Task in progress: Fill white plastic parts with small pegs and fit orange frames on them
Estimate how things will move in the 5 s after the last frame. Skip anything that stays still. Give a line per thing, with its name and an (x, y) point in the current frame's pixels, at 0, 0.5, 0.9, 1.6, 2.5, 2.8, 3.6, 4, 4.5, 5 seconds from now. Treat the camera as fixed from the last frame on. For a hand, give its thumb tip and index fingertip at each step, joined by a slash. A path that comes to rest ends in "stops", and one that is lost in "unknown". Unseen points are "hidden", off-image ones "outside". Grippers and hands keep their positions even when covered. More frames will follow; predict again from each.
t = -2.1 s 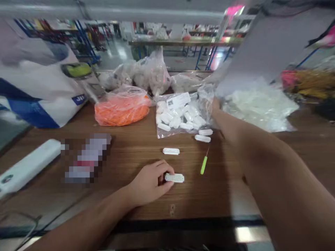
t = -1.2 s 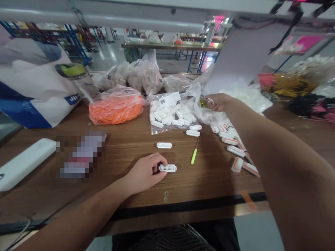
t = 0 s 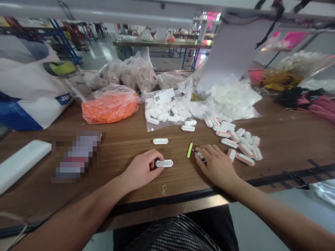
right hand: (197, 154)/(195, 151) (220, 149)/(216, 151) (218, 151)/(217, 156) (220, 150)/(220, 156) (165, 162)/(166, 165) (165, 162)/(166, 166) (165, 168)/(165, 171) (212, 143)/(218, 151) (211, 146)/(211, 149) (211, 146)/(211, 148)

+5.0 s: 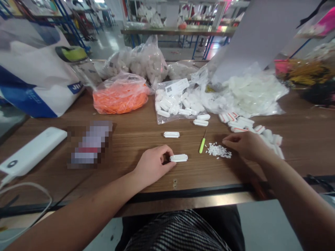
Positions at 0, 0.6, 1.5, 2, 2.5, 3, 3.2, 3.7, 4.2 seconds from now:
right hand: (224, 142)/(224, 144) (181, 156)/(184, 161) (178, 156)/(180, 160) (179, 157)/(178, 161) (193, 149)/(189, 152) (216, 144)/(218, 147) (218, 143)/(221, 145) (175, 157)/(177, 160) (175, 164)/(178, 168)

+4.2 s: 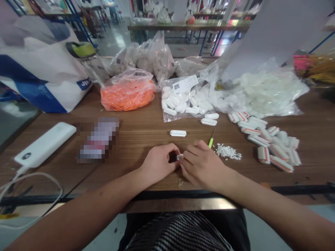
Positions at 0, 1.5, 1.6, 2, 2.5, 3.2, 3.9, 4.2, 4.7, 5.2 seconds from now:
right hand: (181, 163)/(184, 167) (224, 143)/(224, 147) (224, 143)/(224, 146) (227, 140)/(224, 144) unknown

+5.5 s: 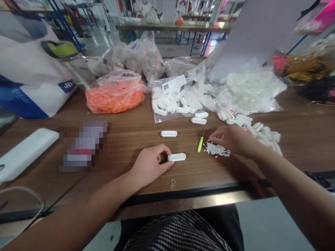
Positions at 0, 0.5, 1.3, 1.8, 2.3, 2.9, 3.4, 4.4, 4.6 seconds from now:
right hand: (212, 138)/(212, 143) (210, 140)/(211, 144) (211, 140)/(210, 144) (209, 139)/(214, 145) (210, 139)/(211, 143) (173, 156)/(176, 160) (177, 159)/(173, 161) (211, 142)/(211, 147) (212, 141)/(216, 147)

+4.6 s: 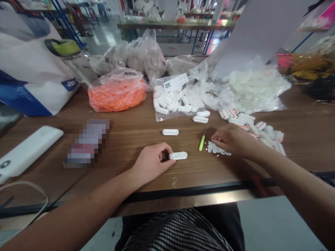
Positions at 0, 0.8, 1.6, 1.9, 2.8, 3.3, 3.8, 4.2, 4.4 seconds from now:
right hand: (214, 139)/(218, 146) (178, 154)/(178, 158) (182, 156)/(178, 157) (215, 139)/(215, 142) (216, 141)/(220, 146) (216, 142)/(217, 145) (217, 142)/(217, 147) (218, 143)/(219, 147) (216, 139)/(218, 144)

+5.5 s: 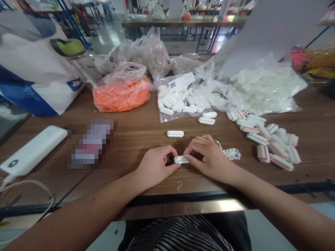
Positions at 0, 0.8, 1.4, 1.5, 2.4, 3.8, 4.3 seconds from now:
right hand: (187, 154)/(189, 159) (185, 157)/(184, 162) (192, 156)/(185, 158) (192, 156)/(184, 159) (181, 139)/(180, 130) (222, 134)/(219, 138) (239, 148)/(237, 150)

